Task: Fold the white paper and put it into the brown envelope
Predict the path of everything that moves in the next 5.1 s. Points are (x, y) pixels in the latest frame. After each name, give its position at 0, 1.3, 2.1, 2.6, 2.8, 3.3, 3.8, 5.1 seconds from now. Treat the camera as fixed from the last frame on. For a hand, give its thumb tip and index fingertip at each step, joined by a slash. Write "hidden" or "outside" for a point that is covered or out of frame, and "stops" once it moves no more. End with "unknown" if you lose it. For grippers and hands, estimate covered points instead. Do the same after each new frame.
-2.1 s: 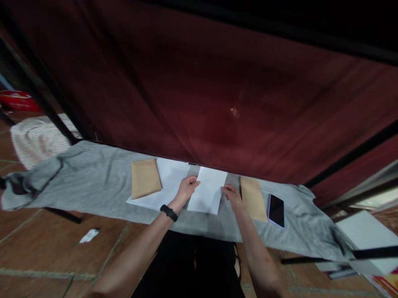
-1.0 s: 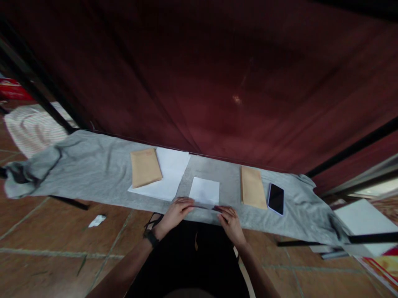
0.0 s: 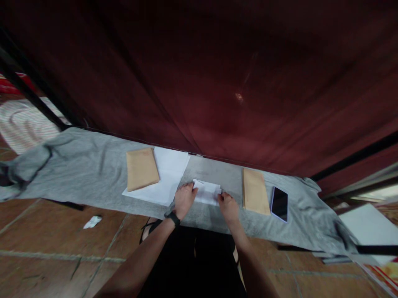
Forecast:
left hand: (195, 189)/(193, 189) (195, 187)/(192, 185) (205, 196)/(204, 185) (204, 197)/(204, 185) (201, 198)/(204, 186) (204, 197)/(203, 186) (214, 197)/(215, 187) (199, 197)/(197, 184)
right hand: (220, 197)/(220, 199) (208, 198)/(210, 188) (211, 199)/(213, 188) (215, 196)/(217, 185) (200, 193)/(201, 184) (212, 196)/(213, 186) (219, 199)/(218, 188) (204, 198)/(205, 188)

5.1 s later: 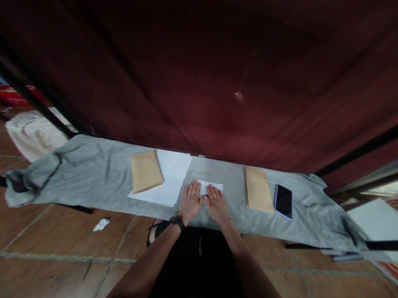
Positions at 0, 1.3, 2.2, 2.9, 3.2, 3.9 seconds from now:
left hand: (203, 196)/(200, 184) (203, 195)/(200, 184) (202, 194)/(204, 190) (200, 196)/(201, 186) (222, 204)/(221, 192) (208, 200)/(205, 187)
right hand: (208, 198)/(208, 187) (223, 183)/(224, 187) (227, 199)/(223, 197) (222, 199)/(222, 190) (215, 206)/(214, 193) (216, 203)/(217, 191)

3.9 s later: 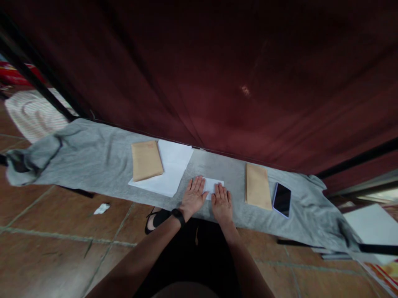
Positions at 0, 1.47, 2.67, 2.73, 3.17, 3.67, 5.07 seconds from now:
left hand: (206, 193)/(205, 181) (200, 187)/(200, 181) unknown
right hand: (214, 197)/(216, 186) (216, 194)/(221, 184) (201, 193)/(203, 184) (201, 193)/(203, 184) (213, 195)/(217, 185) (214, 192)/(217, 182) (224, 196)/(228, 187)

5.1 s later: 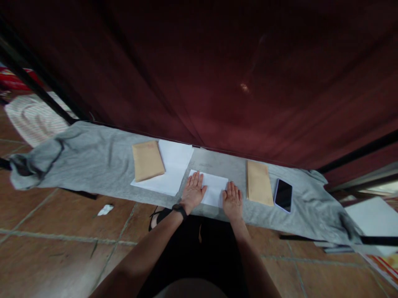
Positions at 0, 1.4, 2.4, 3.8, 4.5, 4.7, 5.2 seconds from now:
left hand: (205, 187)/(201, 176) (205, 187)/(203, 176) (201, 200)/(199, 187) (208, 191)/(211, 180) (198, 185)/(196, 174) (197, 187)/(194, 175) (206, 203)/(209, 190)
right hand: (226, 193)/(229, 184) (222, 192)/(225, 182) (222, 192)/(226, 182) (209, 189)/(209, 179) (216, 187)/(220, 178) (223, 189)/(227, 180) (213, 202)/(214, 191)

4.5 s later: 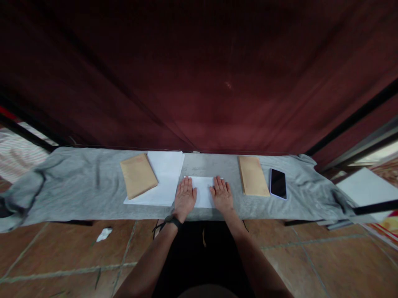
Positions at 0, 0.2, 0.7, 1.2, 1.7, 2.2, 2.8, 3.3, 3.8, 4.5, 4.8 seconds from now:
white paper sheet: (203, 191) (203, 192) (202, 191) (203, 191) (202, 191) (203, 192) (203, 192) (203, 169) (204, 197) (203, 186) (204, 187)
left hand: (194, 190)/(190, 180) (193, 193)/(188, 181) (204, 207)/(205, 194) (196, 212)/(194, 198) (203, 204)/(203, 192) (192, 195)/(187, 186) (190, 193)/(188, 193) (195, 185)/(197, 183) (196, 221)/(205, 216) (192, 187)/(191, 192) (192, 186)/(190, 189)
right hand: (212, 189)/(214, 179) (219, 189)/(221, 180) (210, 205)/(210, 193) (216, 211)/(217, 197) (206, 201)/(206, 191) (212, 192)/(214, 182) (216, 191)/(219, 182) (227, 189)/(231, 179) (223, 215)/(214, 210) (218, 186)/(217, 187) (218, 184)/(218, 186)

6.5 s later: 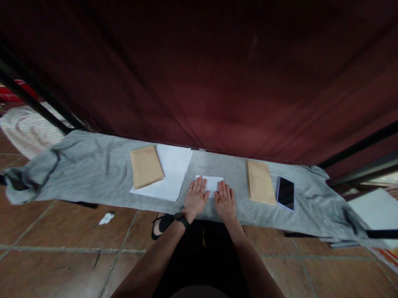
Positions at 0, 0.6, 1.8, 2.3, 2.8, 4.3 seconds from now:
right hand: (218, 194)/(220, 184) (206, 189)/(205, 180) (217, 191)/(220, 180) (218, 191)/(221, 180) (205, 195)/(205, 185) (219, 202)/(221, 190)

